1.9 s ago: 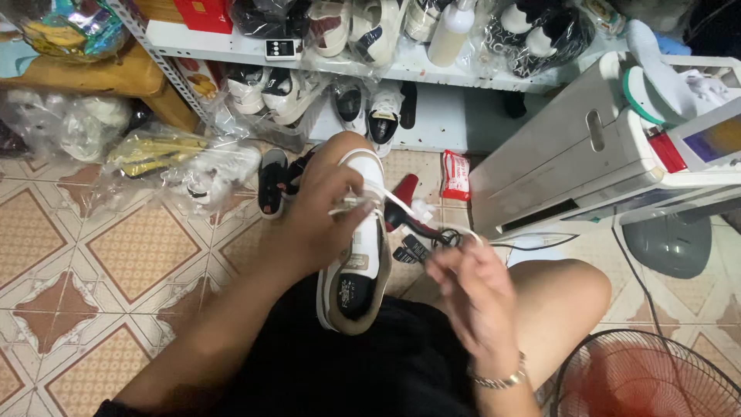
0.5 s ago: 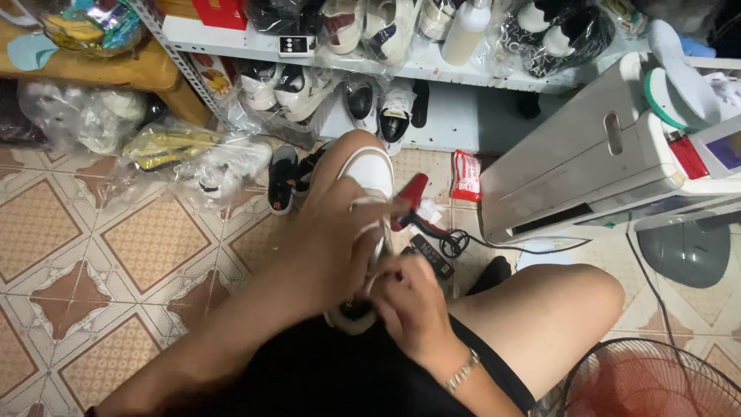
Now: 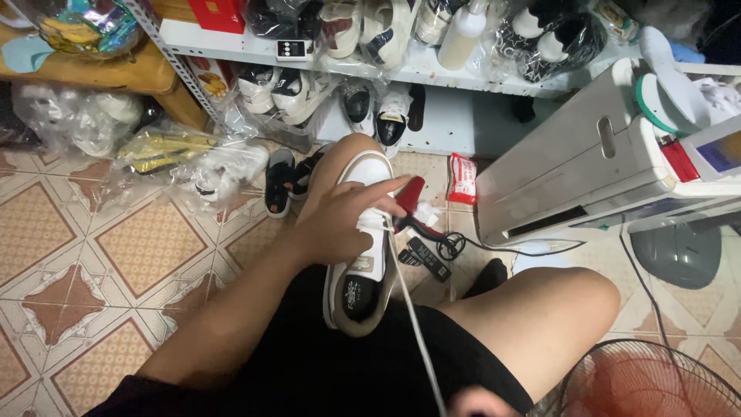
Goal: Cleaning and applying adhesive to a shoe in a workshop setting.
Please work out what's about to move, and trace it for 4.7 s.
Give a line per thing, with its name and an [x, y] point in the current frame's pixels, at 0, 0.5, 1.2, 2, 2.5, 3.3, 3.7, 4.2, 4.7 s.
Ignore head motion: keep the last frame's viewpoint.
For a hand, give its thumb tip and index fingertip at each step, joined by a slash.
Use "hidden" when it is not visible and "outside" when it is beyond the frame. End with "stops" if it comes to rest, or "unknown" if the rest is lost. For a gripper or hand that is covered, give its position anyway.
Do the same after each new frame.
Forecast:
white shoelace: [399, 278] [383, 252] [365, 223] [366, 223] [366, 224] [367, 224] [363, 221] [372, 219] [352, 221]
left hand: [361, 236]/[410, 174] [361, 240]/[402, 197] [359, 274]/[347, 248] [366, 288]/[369, 275] [370, 290]/[369, 275] [365, 283]/[365, 278] [360, 275]/[358, 275] [366, 229]/[362, 226] [252, 186]/[255, 180]

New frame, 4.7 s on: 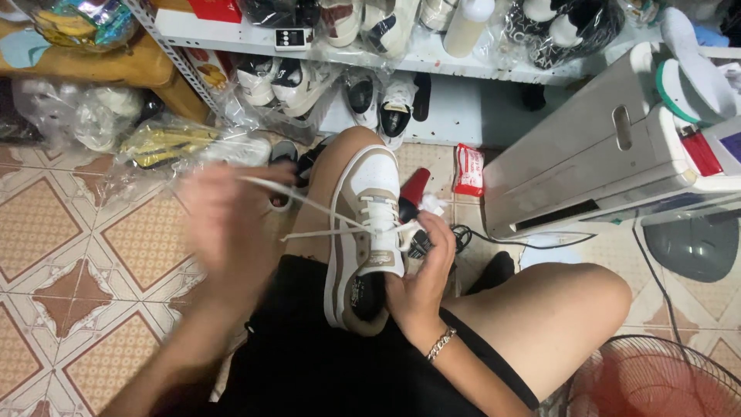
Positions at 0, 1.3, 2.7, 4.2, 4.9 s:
white shoelace: [353, 222] [367, 227] [377, 223] stops
left hand: [249, 188]/[252, 181] [338, 232]/[337, 225] [366, 240]/[363, 233] [358, 236]/[358, 229] [360, 241]/[358, 237]
right hand: [384, 248]/[424, 218] [380, 263]/[387, 254] [380, 261]/[385, 249] [377, 265]/[379, 250] [378, 263]/[378, 251]

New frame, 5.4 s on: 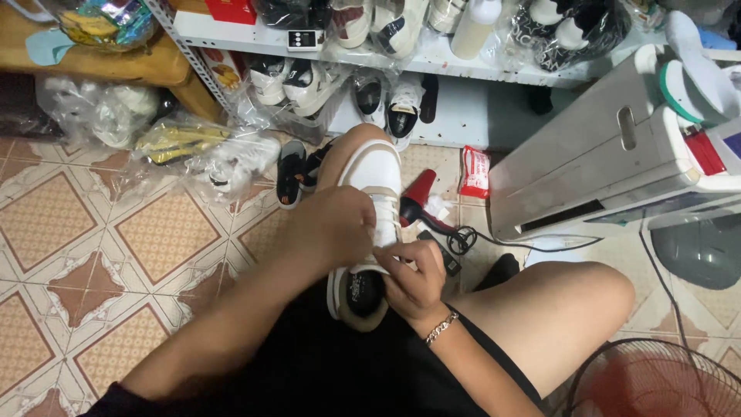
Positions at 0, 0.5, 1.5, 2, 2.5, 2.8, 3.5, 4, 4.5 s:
white shoelace: [382, 214] [374, 216] [375, 214] [371, 213] [370, 212] [371, 213] [395, 223] [425, 238] [369, 218]
left hand: [370, 236]/[365, 230] [356, 238]/[353, 229] [367, 235]/[366, 235] [366, 229]/[360, 230] [366, 223]/[360, 231] [367, 223]/[360, 233] [359, 241]/[339, 193] [358, 244]/[338, 234] [357, 239]/[343, 233]
right hand: [385, 264]/[379, 253] [379, 257]/[371, 248] [384, 257]/[375, 243] [375, 260]/[370, 239] [381, 233]/[384, 225] [377, 231]/[381, 226] [514, 216]/[504, 221] [683, 254]/[667, 258] [388, 241]/[399, 207]

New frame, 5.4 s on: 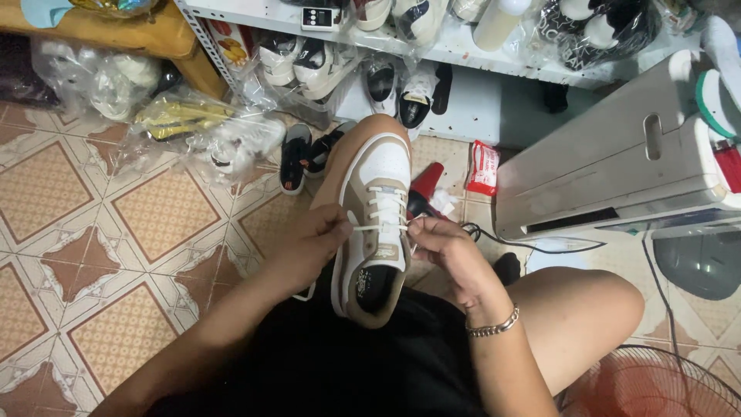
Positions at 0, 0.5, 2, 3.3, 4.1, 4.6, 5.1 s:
white shoelace: [386, 222] [380, 216] [410, 207] [398, 212] [391, 221] [388, 227] [376, 215]
left hand: [350, 227]/[346, 237] [381, 247]/[363, 219] [391, 227]/[384, 213] [389, 259]/[387, 255] [433, 208]/[434, 219] [372, 258]/[362, 240] [347, 246]/[349, 234]
right hand: [415, 224]/[403, 232] [409, 217]/[400, 237] [483, 245]/[471, 243] [409, 254]/[438, 230] unknown

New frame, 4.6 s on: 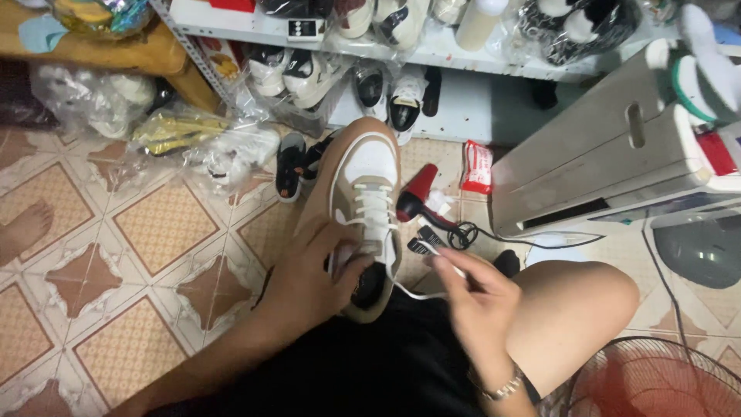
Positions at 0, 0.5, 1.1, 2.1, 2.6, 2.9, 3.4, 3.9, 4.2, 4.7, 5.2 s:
white and beige sneaker: [367, 226] [363, 222] [360, 223] [360, 221] [360, 222] [359, 221] [363, 225] [369, 229] [374, 231] [340, 220] [340, 220]
white shoelace: [380, 226] [367, 213] [368, 214] [368, 211] [370, 211] [368, 210] [338, 233] [367, 227] [383, 220] [360, 224] [404, 249]
left hand: [364, 255]/[353, 238] [341, 246]/[343, 235] [341, 241]/[347, 234] [344, 247]/[346, 236] [346, 246]/[349, 236] [348, 237]/[348, 238] [108, 159]/[125, 169] [327, 229]/[327, 219] [357, 229]/[354, 224] [423, 319]/[445, 303] [377, 293]/[389, 288]
right hand: [439, 262]/[440, 249] [368, 244]/[367, 239] [366, 245]/[369, 242] [362, 241]/[362, 240] [363, 241]/[365, 239] [363, 249]/[363, 238] [386, 262]/[405, 215] [391, 271]/[409, 219] [394, 273]/[413, 220] [461, 299]/[414, 272] [492, 258]/[479, 275]

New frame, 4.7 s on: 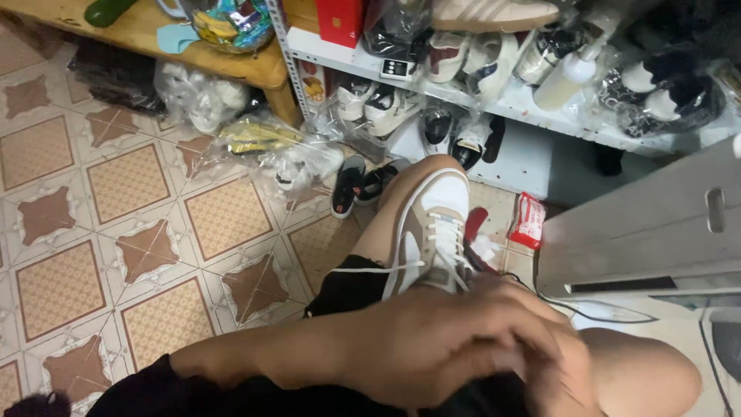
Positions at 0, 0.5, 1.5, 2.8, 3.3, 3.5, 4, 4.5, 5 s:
white shoelace: [446, 255] [472, 287] [436, 241] [443, 295] [473, 326] [445, 252] [455, 252] [440, 243] [439, 242]
left hand: [509, 362]/[535, 352] [440, 324]/[451, 322] [416, 249]/[415, 241] [413, 263]/[413, 233] [425, 298]/[437, 301] [423, 321]/[424, 328] [443, 323]/[445, 319] [445, 284]/[440, 284] [443, 282]/[436, 283]
right hand: [534, 351]/[483, 313] [564, 317]/[545, 331] [434, 267]/[435, 257] outside outside [516, 316]/[508, 310] [444, 291]/[453, 279] [455, 292]/[456, 283] [451, 293]/[454, 284]

